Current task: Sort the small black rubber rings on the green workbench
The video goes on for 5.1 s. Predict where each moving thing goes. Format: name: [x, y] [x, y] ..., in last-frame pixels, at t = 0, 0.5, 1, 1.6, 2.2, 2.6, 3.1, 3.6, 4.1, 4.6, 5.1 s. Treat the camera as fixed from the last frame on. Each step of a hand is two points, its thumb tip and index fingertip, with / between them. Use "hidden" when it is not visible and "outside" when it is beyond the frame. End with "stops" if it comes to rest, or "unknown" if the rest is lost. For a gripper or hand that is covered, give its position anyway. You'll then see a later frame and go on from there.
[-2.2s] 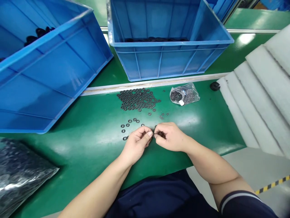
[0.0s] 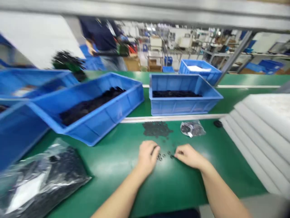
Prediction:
small black rubber ring: [174, 155] [181, 145] [178, 148] [171, 155] [172, 157] [170, 154] [171, 156] [172, 157] hidden hidden hidden
left hand: [159, 149]/[159, 151] [153, 143]/[151, 140] [133, 132]/[134, 133] [136, 132]/[137, 134] stops
right hand: [177, 156]/[179, 160] [182, 146]/[181, 145] [178, 149]/[177, 150] [173, 157]/[173, 160] [174, 149]/[173, 149] [170, 154]/[170, 156] [171, 152]/[171, 153] [175, 147]/[173, 147] [165, 158]/[165, 160] [167, 163]/[164, 159] [163, 171]/[159, 169]

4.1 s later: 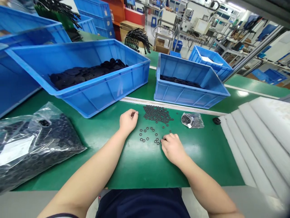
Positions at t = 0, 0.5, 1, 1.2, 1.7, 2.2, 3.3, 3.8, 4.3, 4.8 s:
right hand: [162, 143]/[161, 145] [163, 147]/[160, 143] [158, 154]/[154, 152] [157, 151]/[156, 150] [161, 142]/[164, 141] [172, 134]/[172, 133] [163, 139]/[161, 139] [150, 140]/[150, 140] [157, 145]/[157, 146] [159, 141]/[160, 139]

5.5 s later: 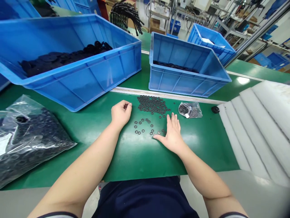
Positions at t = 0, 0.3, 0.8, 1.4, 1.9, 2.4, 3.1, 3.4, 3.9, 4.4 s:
left hand: [131, 104]/[130, 106] [131, 103]/[130, 106] [131, 104]/[131, 106] [131, 104]/[130, 106] [130, 103]/[131, 106] [130, 103]/[131, 105] [130, 103]/[131, 106] [129, 103]/[131, 106] [129, 104]/[138, 108] [129, 109]/[132, 104]
right hand: [153, 134]/[166, 114] [159, 125]/[171, 113] [158, 122]/[169, 109] [186, 110]/[184, 104] [185, 107]/[183, 105] [183, 106]/[184, 106] [180, 107]/[180, 106] [180, 107]/[180, 107] [166, 106]/[166, 106] [127, 111]/[124, 113]

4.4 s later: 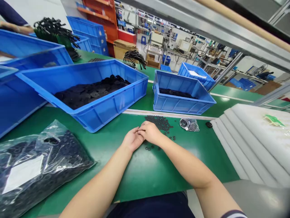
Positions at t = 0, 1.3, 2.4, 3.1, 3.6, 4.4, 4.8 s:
left hand: [141, 128]/[143, 123] [141, 132]/[140, 130] [140, 131]/[139, 130] [140, 131]/[139, 130] [140, 131]/[140, 130] [140, 131]/[139, 130] [143, 133]/[142, 133]
right hand: [139, 129]/[137, 131] [159, 142]/[162, 139] [155, 134]/[153, 135] [177, 121]/[176, 119] [164, 131]/[162, 131] [157, 136]/[159, 137] [148, 134]/[147, 132]

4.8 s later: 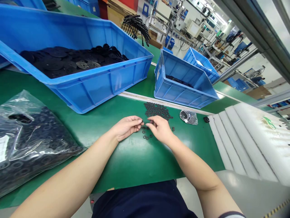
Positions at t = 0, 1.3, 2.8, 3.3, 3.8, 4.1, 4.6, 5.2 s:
small dark washer: [142, 124] [137, 116] hidden hidden hidden hidden hidden hidden
left hand: [143, 122]/[141, 122] [128, 114]/[131, 109] [133, 113]/[134, 113] [135, 114]/[135, 113] [137, 115]/[134, 115] [144, 122]/[140, 124] [145, 123]/[145, 124] [141, 119]/[140, 121]
right hand: [148, 124]/[147, 121] [140, 119]/[139, 119] [153, 122]/[155, 125] [153, 123]/[155, 125] [152, 123]/[157, 125] [146, 122]/[145, 120] [154, 124]/[152, 124] [148, 127]/[148, 129]

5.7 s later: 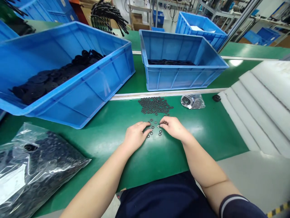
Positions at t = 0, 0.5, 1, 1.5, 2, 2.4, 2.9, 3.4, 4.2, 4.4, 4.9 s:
small black rubber ring: hidden [148, 127] [138, 128] [138, 128] [138, 128] [143, 127] [142, 127] [140, 125] hidden hidden hidden
left hand: [151, 130]/[151, 126] [149, 128]/[149, 130] [136, 123]/[135, 119] [135, 118]/[133, 115] [136, 119]/[134, 118] [144, 129]/[143, 127] [142, 125]/[142, 128] [150, 140]/[149, 138] [135, 124]/[134, 121] [134, 122]/[134, 120] [135, 123]/[136, 119]
right hand: [161, 125]/[159, 126] [161, 131]/[160, 132] [162, 126]/[164, 125] [138, 154]/[139, 150] [151, 143]/[148, 143] [163, 133]/[160, 135] [163, 133]/[160, 134] [160, 135]/[158, 137] [159, 135]/[163, 135] [159, 135]/[162, 136] [160, 131]/[162, 133]

